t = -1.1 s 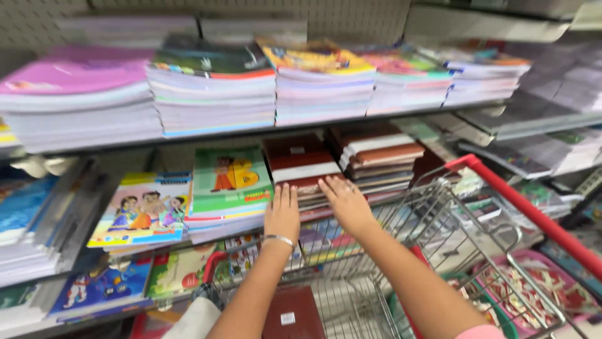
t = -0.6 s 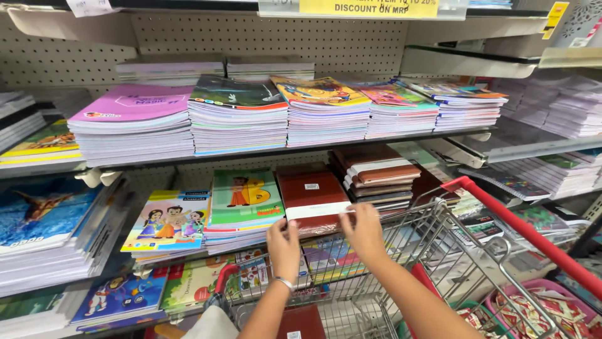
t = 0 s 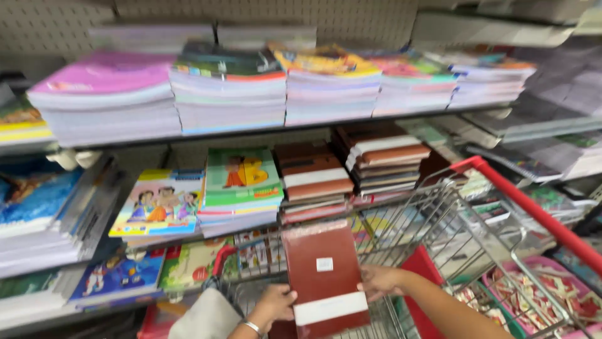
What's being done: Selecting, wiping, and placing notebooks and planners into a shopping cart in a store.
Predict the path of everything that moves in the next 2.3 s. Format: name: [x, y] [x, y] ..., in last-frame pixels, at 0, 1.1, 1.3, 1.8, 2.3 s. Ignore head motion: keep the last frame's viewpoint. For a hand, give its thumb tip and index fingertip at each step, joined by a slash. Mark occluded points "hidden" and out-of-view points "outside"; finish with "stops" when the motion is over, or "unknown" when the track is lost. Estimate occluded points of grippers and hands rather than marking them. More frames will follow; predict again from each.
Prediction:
dark maroon planner with white band: [325, 276] [303, 302] [306, 268] stops
tan brown planner with dark strap and white band: [311, 170] [311, 170] [311, 170] [311, 159] [320, 202]
left hand: [294, 293]/[299, 290] [312, 283]/[310, 271] [317, 222]/[319, 202] [310, 202]/[307, 184] [300, 230]/[290, 218]
right hand: [356, 288]/[349, 274] [319, 295]/[319, 277] [329, 225]/[328, 210] [332, 195]/[336, 179] [349, 216]/[353, 209]

